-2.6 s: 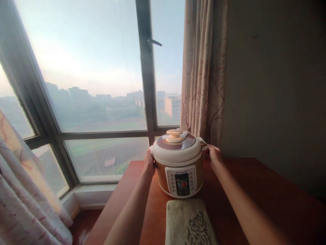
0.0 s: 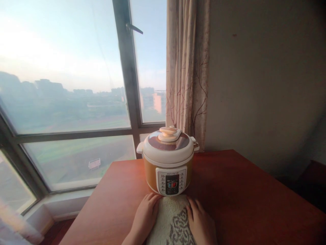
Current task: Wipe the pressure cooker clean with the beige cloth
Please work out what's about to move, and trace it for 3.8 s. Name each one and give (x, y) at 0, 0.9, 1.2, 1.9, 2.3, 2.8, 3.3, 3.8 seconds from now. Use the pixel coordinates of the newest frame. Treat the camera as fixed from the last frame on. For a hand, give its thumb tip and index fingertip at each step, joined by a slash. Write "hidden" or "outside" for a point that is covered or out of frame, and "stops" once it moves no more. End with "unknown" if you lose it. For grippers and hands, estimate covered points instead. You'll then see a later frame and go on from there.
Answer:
beige patterned cloth: (172, 221) (172, 221) (174, 222) (171, 197) (168, 184) (173, 166) (200, 154) (216, 133)
left hand: (158, 201)/(166, 196) (156, 204)/(161, 200) (161, 215)/(165, 199) (169, 206)/(172, 188) (161, 168)/(163, 161) (155, 141)/(179, 144) (193, 155)/(199, 151) (156, 139)/(159, 137)
right hand: (190, 206)/(186, 200) (195, 190)/(192, 183) (182, 192)/(175, 183) (179, 180)/(170, 173) (166, 185)/(171, 155) (175, 176)/(181, 151) (196, 151)/(191, 146) (213, 127)/(216, 124)

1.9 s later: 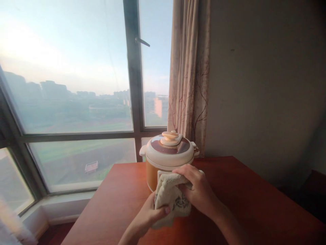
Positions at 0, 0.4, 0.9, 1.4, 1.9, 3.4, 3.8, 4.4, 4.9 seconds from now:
white and gold pressure cooker: (170, 163) (170, 163) (170, 163) (170, 163) (170, 163) (169, 173) (167, 178) stops
beige patterned cloth: (172, 198) (170, 184) (176, 167) (200, 157) (215, 138) (185, 141) (183, 164) (178, 144) (179, 127)
left hand: (170, 206)/(173, 190) (164, 169)/(166, 163) (161, 143)/(182, 147) (194, 157)/(200, 154) (159, 142)/(162, 140) (144, 154)/(149, 154) stops
right hand: (180, 182)/(172, 174) (169, 185)/(174, 157) (177, 177)/(183, 153) (197, 154)/(192, 149) (212, 132)/(216, 129) (183, 150)/(180, 144) (189, 183)/(180, 158) (182, 151)/(179, 137) (181, 128)/(176, 127)

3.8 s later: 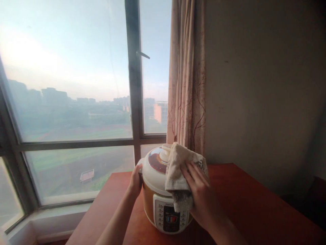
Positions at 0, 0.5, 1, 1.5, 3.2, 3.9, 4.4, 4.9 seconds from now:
beige patterned cloth: (183, 174) (178, 153) (179, 135) (170, 157) (189, 181) (190, 152) (187, 162) (187, 166)
right hand: (190, 194)/(180, 167) (182, 160)/(179, 145) (181, 136)/(176, 135) (176, 166)/(167, 152) (200, 193)/(182, 172) (193, 156)/(187, 149) (190, 173)/(178, 157) (191, 177)/(179, 157)

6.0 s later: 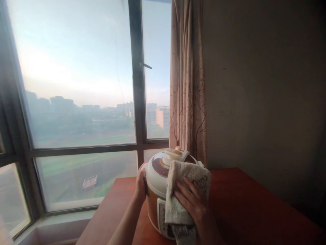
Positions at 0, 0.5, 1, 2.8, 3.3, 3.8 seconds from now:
beige patterned cloth: (185, 195) (192, 161) (185, 145) (192, 157) (185, 152) (179, 148)
right hand: (183, 209)/(174, 189) (191, 162)/(185, 154) (182, 147)/(184, 146) (192, 159)/(188, 153) unknown

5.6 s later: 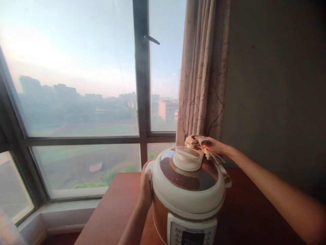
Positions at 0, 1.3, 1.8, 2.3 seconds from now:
beige patterned cloth: (200, 145) (196, 141) (174, 144) (203, 154)
right hand: (200, 146)/(195, 144) (190, 138)/(191, 138) (175, 143)/(177, 145) (204, 153)/(193, 147)

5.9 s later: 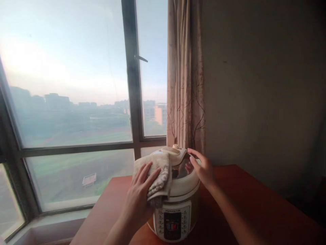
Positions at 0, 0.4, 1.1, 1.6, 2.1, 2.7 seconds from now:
beige patterned cloth: (154, 176) (148, 159) (148, 157) (148, 161) (169, 140) (170, 141)
left hand: (152, 191)/(157, 169) (153, 158)/(156, 155) (153, 159)/(155, 156) (151, 162)/(158, 159) (172, 144)/(171, 145) (170, 147)/(169, 147)

